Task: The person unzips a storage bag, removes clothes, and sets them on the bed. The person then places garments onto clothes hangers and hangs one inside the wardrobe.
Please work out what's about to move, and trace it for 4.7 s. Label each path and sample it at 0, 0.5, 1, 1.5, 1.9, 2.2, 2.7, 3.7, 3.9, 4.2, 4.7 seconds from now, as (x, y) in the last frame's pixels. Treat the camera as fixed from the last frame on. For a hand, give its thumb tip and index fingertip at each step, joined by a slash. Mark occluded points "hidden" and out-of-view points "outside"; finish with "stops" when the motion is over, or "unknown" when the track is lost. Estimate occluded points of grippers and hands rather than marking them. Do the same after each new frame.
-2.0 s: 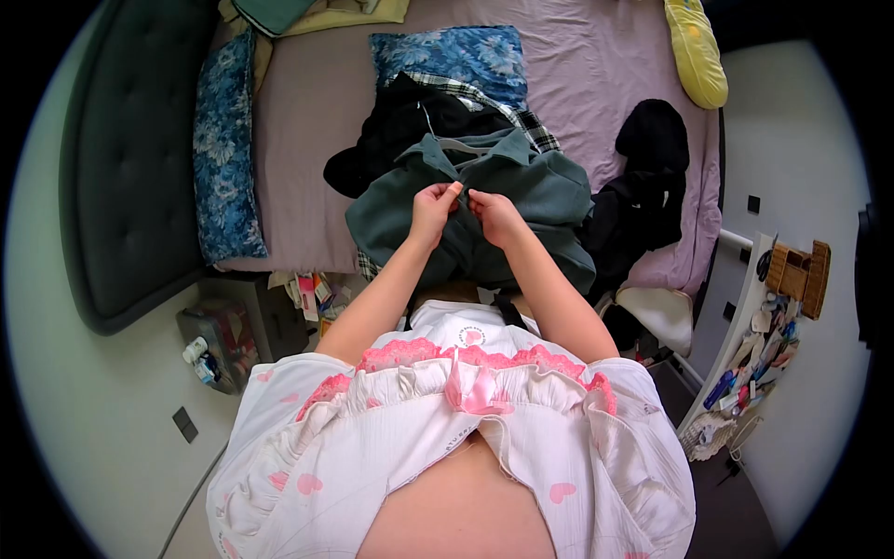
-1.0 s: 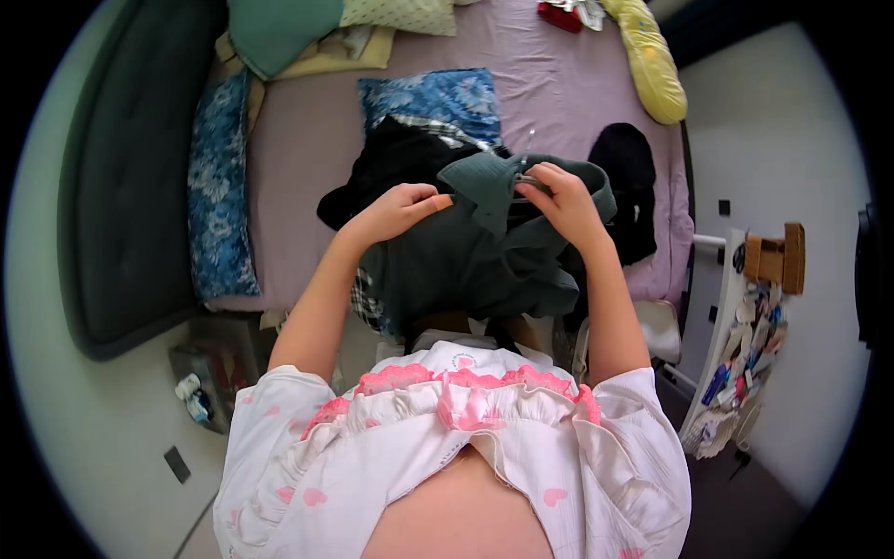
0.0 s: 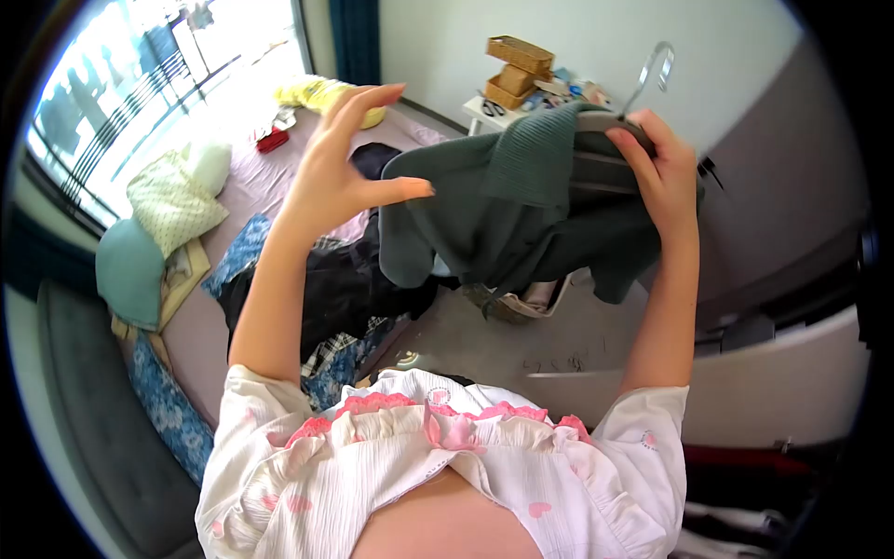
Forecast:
green collared shirt: (517, 210) (543, 260) (600, 437) (622, 512) (642, 535) (652, 548) outside outside outside outside outside
grey clothes hanger: (603, 126) (749, 248) (766, 426) (713, 523) outside outside hidden outside outside outside hidden
left hand: (426, 185)/(405, 120) (466, 52)/(469, 74) (697, 277)/(691, 258) (700, 434)/(693, 412) (723, 497)/(717, 478) (742, 500)/(730, 488) (755, 525)/(746, 519) unknown
right hand: (615, 127)/(627, 134) (750, 267)/(746, 282) (762, 528)/(791, 490) outside outside outside unknown

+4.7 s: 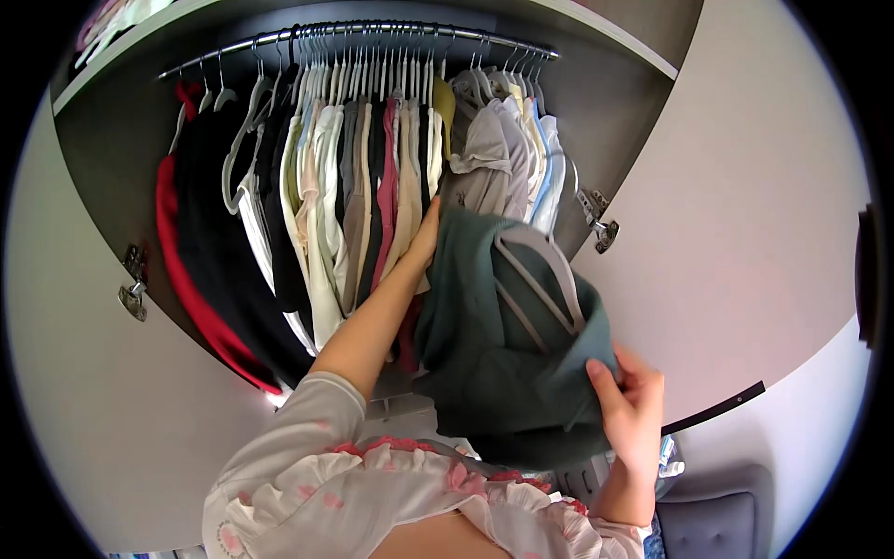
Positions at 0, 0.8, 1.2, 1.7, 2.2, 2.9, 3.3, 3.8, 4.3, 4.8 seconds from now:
green collared shirt: (510, 342) (450, 213) (481, 250) (466, 204) (466, 204) hidden hidden hidden hidden hidden
grey clothes hanger: (538, 245) (465, 79) (457, 84) hidden hidden hidden hidden hidden hidden hidden
left hand: (440, 193)/(447, 199) (416, 209)/(399, 206) (434, 341)/(432, 335) (377, 455)/(376, 455) outside outside outside outside outside outside
right hand: (591, 364)/(596, 349) (470, 116)/(479, 119) (459, 140)/(470, 132) (440, 341)/(446, 330) (403, 472)/(412, 468) outside outside outside outside unknown

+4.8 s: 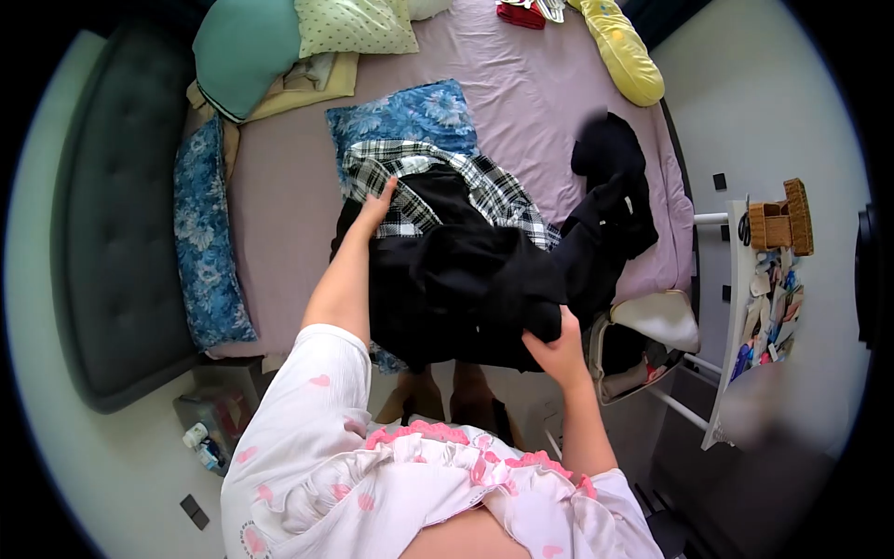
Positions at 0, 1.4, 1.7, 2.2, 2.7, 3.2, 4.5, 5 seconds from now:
black garment: (461, 293) (150, 380) (128, 307) (279, 250) stops
black and white plaid shirt: (440, 189) (247, 317) (86, 278) (272, 207) stops
black knit cardigan with gold buttons: (609, 148) (609, 148) (609, 148) (609, 148) (598, 163) (599, 165) (592, 290) (723, 390)

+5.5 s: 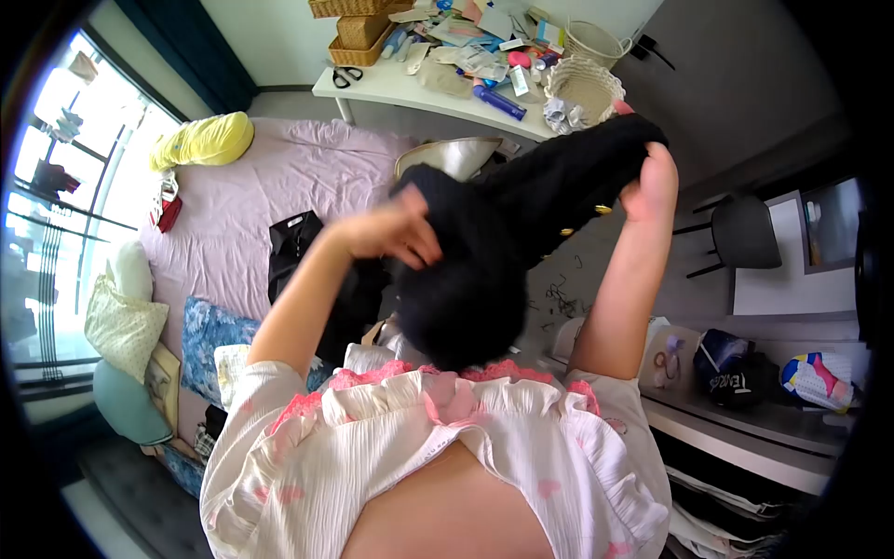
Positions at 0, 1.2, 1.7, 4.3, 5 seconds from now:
black knit cardigan with gold buttons: (503, 231) (596, 159) (678, 136) (564, 17) (444, 50)
left hand: (414, 214)/(433, 259) (420, 298)/(435, 281) (588, 71)/(567, 58) unknown

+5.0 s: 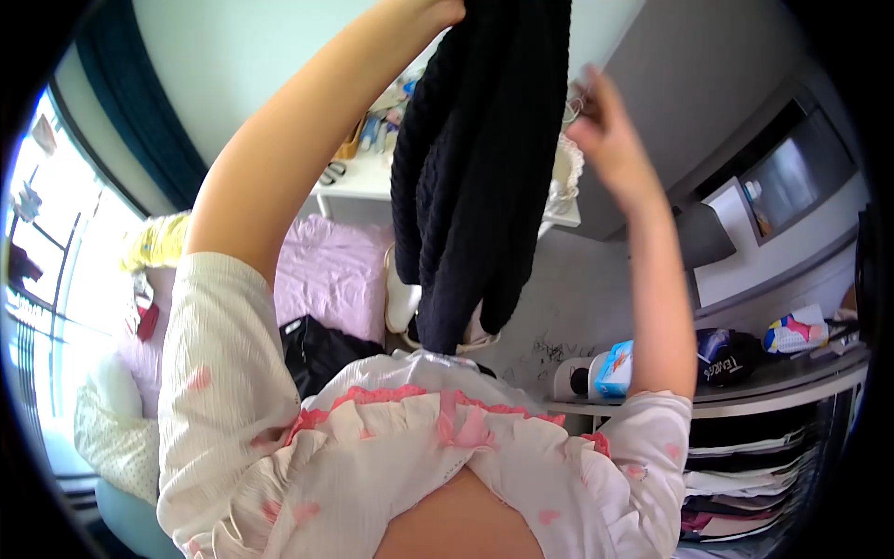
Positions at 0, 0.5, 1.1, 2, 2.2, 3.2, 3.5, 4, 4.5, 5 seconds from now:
black knit cardigan with gold buttons: (475, 161) (300, 183) (335, 294) (315, 278) stops
black top with silver chain: (321, 356) (321, 356) (321, 356) (318, 361) (318, 368) (311, 418) (293, 429) (286, 478) (271, 482) (313, 438)
left hand: outside (249, 39)/(271, 39) (350, 296)/(357, 312) (337, 379)/(340, 387) (341, 411)/(338, 422) (334, 466)/(352, 463) (322, 468)/(324, 457) (324, 538)/(313, 548) (261, 451)/(274, 446) (297, 408)/(318, 406)
right hand: (561, 127)/(589, 75) (440, 253)/(447, 237) (427, 320)/(427, 316) (419, 301)/(418, 301) (408, 313)/(408, 313) (351, 395)/(358, 405) (328, 374)/(332, 376) (305, 395)/(303, 389) (320, 441)/(313, 442) (379, 408)/(375, 405)

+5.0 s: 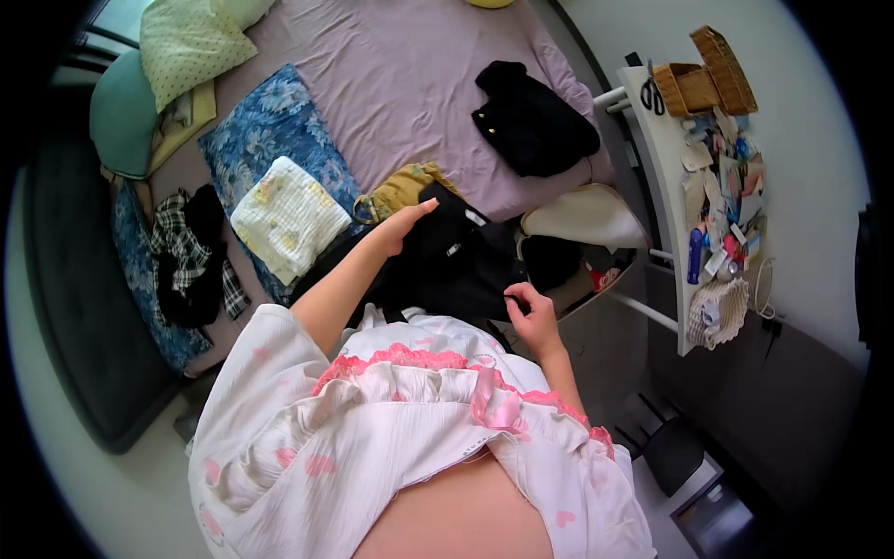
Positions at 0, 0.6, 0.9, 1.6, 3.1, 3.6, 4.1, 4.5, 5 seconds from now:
black top with silver chain: (447, 263) (462, 392) (428, 436) (369, 484) hidden hidden outside outside outside
left hand: (433, 197)/(443, 216) (462, 420)/(481, 402) (416, 440)/(416, 415) (329, 418)/(332, 413) unknown
right hand: (509, 302)/(510, 296) (509, 388)/(515, 373) (474, 445)/(476, 437) (410, 469)/(414, 463) unknown

